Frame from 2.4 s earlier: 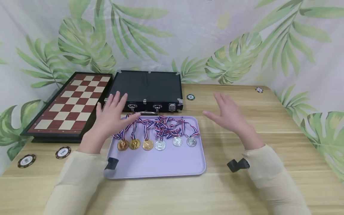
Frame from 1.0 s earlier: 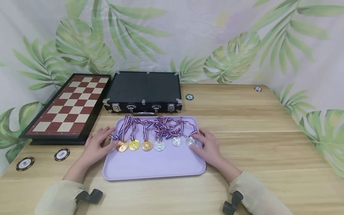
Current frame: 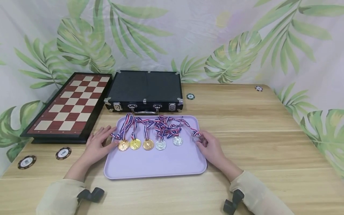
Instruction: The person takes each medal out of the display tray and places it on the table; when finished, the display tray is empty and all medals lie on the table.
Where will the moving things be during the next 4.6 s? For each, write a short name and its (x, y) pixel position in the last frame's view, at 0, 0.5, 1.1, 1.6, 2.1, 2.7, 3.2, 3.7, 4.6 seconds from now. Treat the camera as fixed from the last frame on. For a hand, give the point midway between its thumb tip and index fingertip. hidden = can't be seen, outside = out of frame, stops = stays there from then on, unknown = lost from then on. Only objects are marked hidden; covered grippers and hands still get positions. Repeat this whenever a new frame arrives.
silver medal with striped ribbon: (197, 139) (197, 136) (219, 115) (220, 93) (219, 81) (215, 77) (205, 83) (204, 98) (201, 107)
right hand: (190, 138) (191, 134) (212, 113) (213, 92) (211, 80) (207, 78) (198, 84) (199, 98) (195, 107)

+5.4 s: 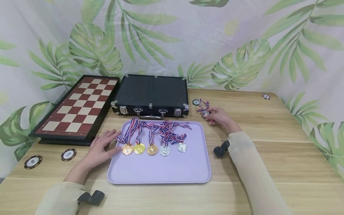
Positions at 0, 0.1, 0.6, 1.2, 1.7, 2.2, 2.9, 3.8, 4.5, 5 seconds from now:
silver medal with striped ribbon: (182, 148) (182, 148) (182, 148) (182, 148) (182, 148) (183, 146) (185, 145) (252, 77) (258, 53) (228, 72)
right hand: (199, 113) (199, 113) (198, 115) (196, 115) (178, 144) (176, 146) (179, 144) (245, 78) (250, 54) (220, 72)

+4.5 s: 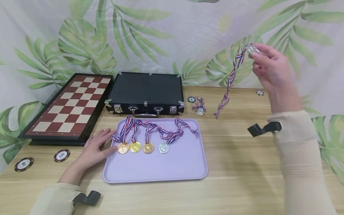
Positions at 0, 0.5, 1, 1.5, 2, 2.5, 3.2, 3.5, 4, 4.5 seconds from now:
silver medal with striped ribbon: (252, 50) (222, 69) (215, 101) (212, 111) stops
silver medal with striped ribbon: (164, 148) (164, 148) (164, 148) (164, 148) (164, 148) (164, 148) (164, 148) (164, 148) (167, 147) (176, 142)
right hand: (244, 51) (215, 69) (209, 101) (206, 111) (206, 112) (198, 112) (161, 147) (159, 146) (162, 143) (171, 140)

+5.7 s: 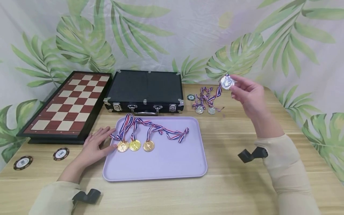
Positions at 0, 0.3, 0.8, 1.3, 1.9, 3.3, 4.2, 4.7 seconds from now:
silver medal with striped ribbon: (227, 82) (238, 72) (230, 69) (225, 90) (220, 107) (221, 111) stops
right hand: (223, 83) (232, 71) (224, 68) (220, 89) (215, 106) (180, 121) (143, 142) (142, 145)

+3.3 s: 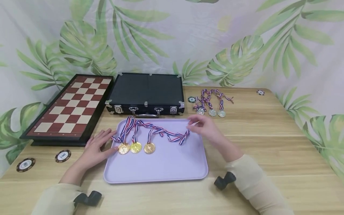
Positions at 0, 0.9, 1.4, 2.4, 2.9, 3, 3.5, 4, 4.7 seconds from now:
bronze medal with striped ribbon: (149, 148) (149, 148) (150, 147) (176, 128) (228, 91) (240, 85) (264, 78) (248, 71) (237, 103)
right hand: (181, 123) (144, 144) (143, 147) (168, 129) (220, 91) (231, 85) (254, 77) (239, 72) (231, 103)

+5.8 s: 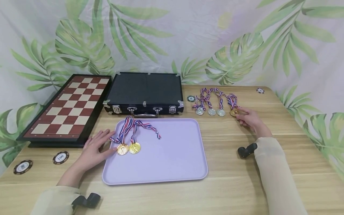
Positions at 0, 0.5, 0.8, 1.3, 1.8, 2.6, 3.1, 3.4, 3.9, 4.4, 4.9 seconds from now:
gold medal with striped ribbon: (134, 148) (134, 148) (134, 148) (134, 148) (135, 148) (140, 144) (162, 131) (194, 117) (269, 88) (276, 80) (258, 80)
right hand: (230, 112) (212, 104) (177, 112) (133, 134) (129, 143) (132, 142) (155, 131) (186, 117) (260, 88) (264, 78) (249, 81)

